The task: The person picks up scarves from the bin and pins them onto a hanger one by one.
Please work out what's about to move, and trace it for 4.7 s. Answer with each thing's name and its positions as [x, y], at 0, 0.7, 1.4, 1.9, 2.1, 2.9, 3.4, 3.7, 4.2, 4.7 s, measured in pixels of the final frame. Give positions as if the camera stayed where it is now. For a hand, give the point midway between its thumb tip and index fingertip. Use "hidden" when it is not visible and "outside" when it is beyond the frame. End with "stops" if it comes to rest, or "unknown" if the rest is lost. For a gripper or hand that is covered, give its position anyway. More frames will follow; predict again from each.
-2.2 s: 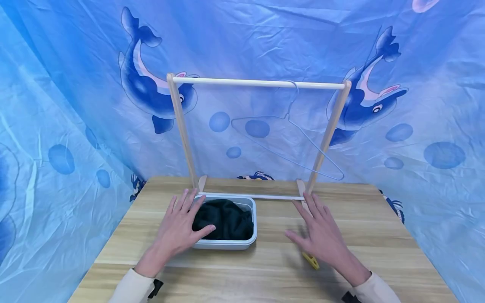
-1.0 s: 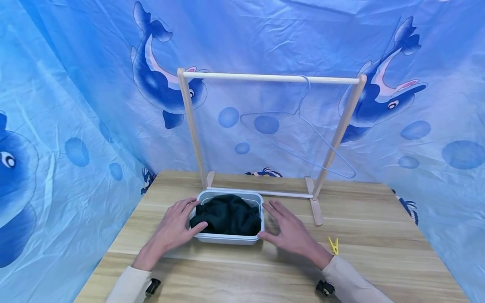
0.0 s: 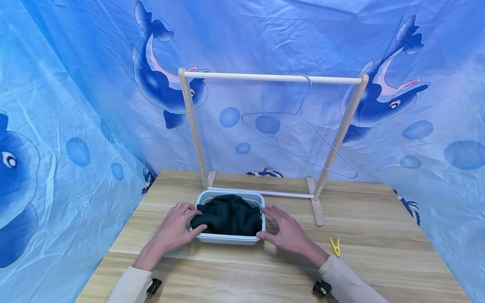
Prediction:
left hand: [198, 223] [202, 218] [198, 214] [200, 220] [199, 220] [204, 217] [204, 198] [200, 202] [204, 208] [213, 218]

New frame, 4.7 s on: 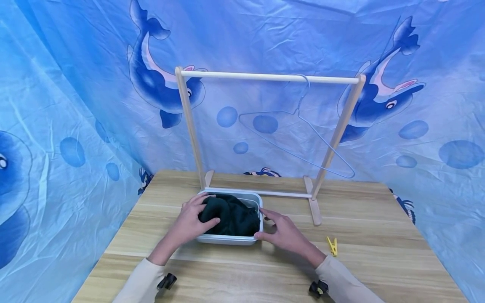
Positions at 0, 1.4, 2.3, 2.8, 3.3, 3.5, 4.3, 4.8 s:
dark green scarf: [228, 215] [226, 215] [222, 212] [220, 209] [218, 206] [217, 205] [217, 196] [217, 194]
left hand: [210, 218] [210, 208] [203, 195] [198, 186] [197, 180] [196, 178] [194, 160] [192, 154]
right hand: [253, 222] [252, 223] [252, 223] [252, 223] [253, 223] [253, 223] [256, 219] [265, 207]

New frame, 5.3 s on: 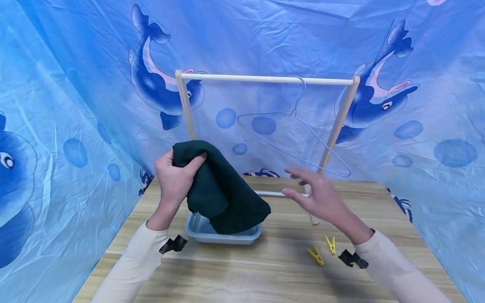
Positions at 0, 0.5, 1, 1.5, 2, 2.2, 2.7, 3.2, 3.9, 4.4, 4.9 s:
dark green scarf: [220, 191] [223, 194] [227, 194] [231, 196] [232, 198] [232, 197] [232, 197] [230, 194] [234, 190] [241, 183] [242, 175]
light blue wire hanger: [293, 131] [293, 131] [293, 131] [293, 132] [295, 133] [297, 131] [301, 123] [304, 113] [288, 123] [271, 135] [261, 145]
left hand: [195, 153] [199, 156] [204, 156] [209, 158] [212, 161] [211, 161] [210, 160] [209, 157] [209, 146] [213, 132] [212, 123]
right hand: [280, 182] [307, 152] [317, 141] [319, 142] [324, 140] [327, 138] [334, 131] [342, 122] [326, 132] [309, 140] [296, 152]

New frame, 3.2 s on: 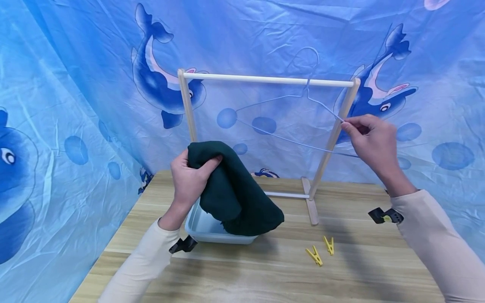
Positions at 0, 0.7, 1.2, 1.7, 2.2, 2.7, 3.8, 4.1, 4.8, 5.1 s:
dark green scarf: [232, 191] [236, 187] [243, 180] [245, 171] [246, 161] [251, 157] [246, 172] [241, 175] [236, 180] [238, 180]
light blue wire hanger: [305, 113] [289, 123] [273, 134] [262, 144] [248, 158] [245, 164] [243, 159] [244, 157] stops
left hand: [211, 155] [212, 143] [217, 129] [216, 120] [218, 104] [225, 101] [223, 128] [218, 131] [212, 144] [213, 149]
right hand: [342, 122] [327, 131] [309, 139] [296, 151] [283, 163] [280, 169] [277, 172] [278, 169] stops

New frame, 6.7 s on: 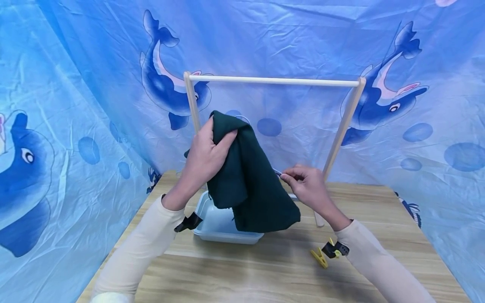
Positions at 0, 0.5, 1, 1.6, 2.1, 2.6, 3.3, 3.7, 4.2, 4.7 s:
dark green scarf: [248, 178] [248, 184] [241, 186] [244, 185] [248, 187] [243, 189] [241, 191] [242, 197] [244, 197] [245, 200]
light blue wire hanger: [242, 163] [246, 161] [248, 156] [243, 163] [247, 159] [245, 158] [246, 153] [248, 149] [248, 146] [251, 142]
left hand: [229, 129] [227, 133] [216, 141] [219, 141] [221, 149] [218, 155] [209, 158] [206, 163] [199, 164] [193, 170]
right hand: [277, 177] [279, 174] [281, 171] [276, 177] [280, 174] [279, 175] [283, 170] [285, 166] [288, 161] [291, 157]

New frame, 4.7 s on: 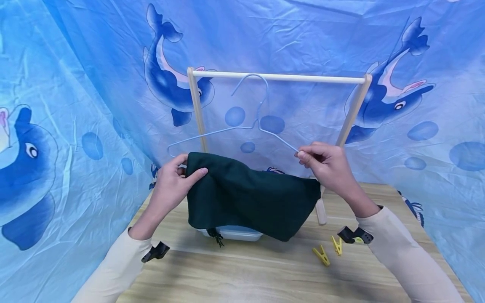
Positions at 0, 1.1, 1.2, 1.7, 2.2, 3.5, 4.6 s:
dark green scarf: [249, 197] [253, 203] [253, 205] [254, 207] [248, 204] [249, 207] [243, 211]
light blue wire hanger: [255, 140] [249, 144] [248, 144] [247, 148] [243, 148] [243, 146] [241, 153]
left hand: [197, 166] [240, 186] [252, 190] [255, 186] [243, 167] [261, 183] [265, 195]
right hand: [295, 155] [291, 155] [291, 155] [289, 158] [285, 163] [288, 160] [287, 164]

